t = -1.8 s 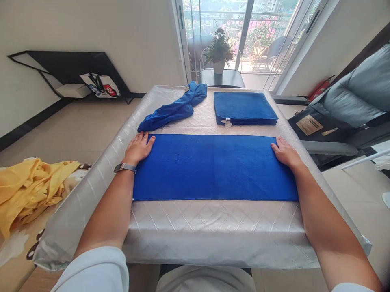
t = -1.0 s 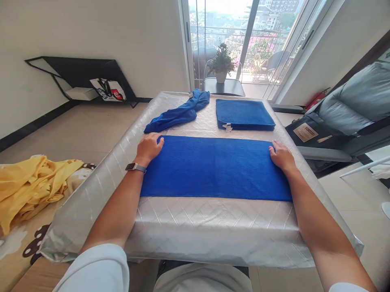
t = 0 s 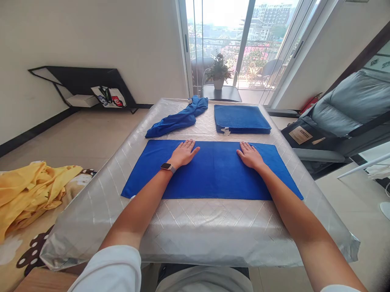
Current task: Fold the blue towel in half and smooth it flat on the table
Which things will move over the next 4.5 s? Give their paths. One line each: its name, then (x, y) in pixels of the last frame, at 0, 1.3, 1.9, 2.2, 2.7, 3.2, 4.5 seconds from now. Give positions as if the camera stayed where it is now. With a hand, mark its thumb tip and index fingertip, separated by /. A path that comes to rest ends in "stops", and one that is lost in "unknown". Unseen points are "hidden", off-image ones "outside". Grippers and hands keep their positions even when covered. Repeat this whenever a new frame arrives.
left hand: (199, 148)/(195, 142) (161, 144)/(155, 139) (162, 143)/(156, 139) (162, 144)/(156, 139) (163, 142)/(154, 137) (219, 151)/(214, 144) (153, 143)/(149, 140)
right hand: (237, 151)/(240, 143) (264, 150)/(269, 145) (265, 150)/(268, 145) (265, 150)/(269, 145) (264, 149)/(265, 142) (213, 153)/(214, 144) (268, 150)/(270, 144)

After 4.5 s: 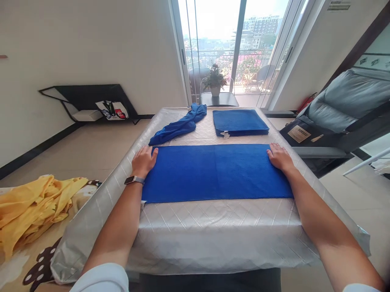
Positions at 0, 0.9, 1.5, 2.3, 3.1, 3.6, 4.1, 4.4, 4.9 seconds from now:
left hand: (156, 150)/(153, 147) (179, 150)/(175, 146) (161, 153)/(158, 148) (218, 161)/(213, 153) (178, 174)/(174, 162) (196, 185)/(193, 171) (153, 192)/(145, 178) (149, 192)/(141, 179) (222, 176)/(217, 162)
right hand: (267, 150)/(269, 144) (256, 151)/(258, 144) (266, 152)/(268, 146) (216, 162)/(217, 153) (250, 168)/(252, 158) (236, 180)/(238, 167) (281, 178)/(283, 169) (285, 178)/(286, 169) (212, 174)/(212, 162)

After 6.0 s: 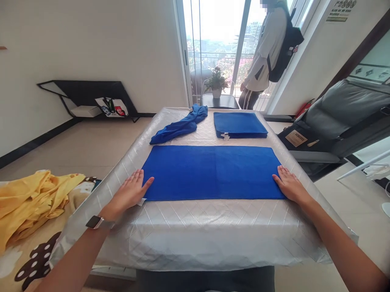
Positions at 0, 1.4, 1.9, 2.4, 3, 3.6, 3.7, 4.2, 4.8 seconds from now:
left hand: (152, 179)/(142, 169) (171, 151)/(166, 145) (164, 151)/(158, 145) stops
right hand: (274, 175)/(278, 167) (266, 153)/(269, 149) stops

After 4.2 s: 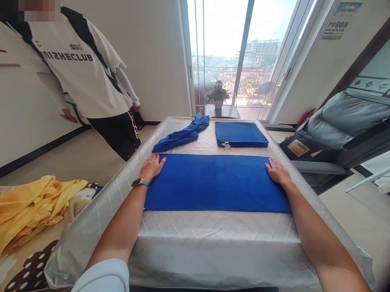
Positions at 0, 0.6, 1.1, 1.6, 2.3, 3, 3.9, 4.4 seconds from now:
left hand: (165, 158)/(158, 154) (164, 158)/(158, 154) (164, 158)/(158, 154) (165, 158)/(159, 153) (217, 160)/(216, 152) (179, 158)/(177, 153) (166, 157)/(162, 152) (167, 157)/(163, 152)
right hand: (266, 163)/(269, 158) (267, 163)/(269, 158) (266, 163)/(269, 158) (266, 163)/(269, 158) (214, 162)/(212, 153) (257, 161)/(260, 155) (263, 161)/(266, 156) (263, 161)/(266, 156)

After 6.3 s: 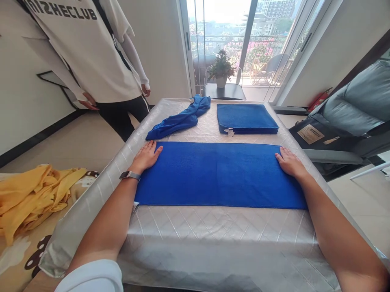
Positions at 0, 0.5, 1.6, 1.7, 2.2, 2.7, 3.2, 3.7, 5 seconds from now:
left hand: (161, 147)/(154, 142) (177, 144)/(176, 135) (159, 149)/(153, 144) (161, 149)/(154, 144) (156, 146)/(152, 141) (222, 164)/(216, 155) (152, 170)/(144, 162) (197, 183)/(193, 166) (172, 191)/(164, 172)
right hand: (276, 154)/(280, 148) (261, 148)/(259, 137) (274, 154)/(277, 147) (273, 154)/(276, 147) (276, 154)/(278, 147) (216, 164)/(217, 154) (281, 166)/(285, 158) (240, 173)/(240, 159) (263, 184)/(262, 168)

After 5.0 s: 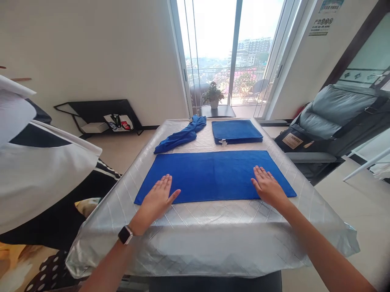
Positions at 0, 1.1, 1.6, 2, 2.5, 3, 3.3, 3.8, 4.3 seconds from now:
left hand: (178, 191)/(171, 177) (203, 171)/(194, 163) (159, 176)/(150, 170) (159, 176)/(149, 170) (218, 169)/(214, 159) (216, 170)/(209, 161) (192, 167)/(185, 161) (159, 172)/(152, 167) (157, 169)/(150, 164)
right hand: (252, 180)/(251, 168) (224, 170)/(227, 162) (269, 168)/(273, 162) (270, 168)/(274, 161) (214, 166)/(215, 158) (218, 167)/(220, 160) (233, 166)/(234, 158) (265, 165)/(268, 160) (266, 165)/(269, 159)

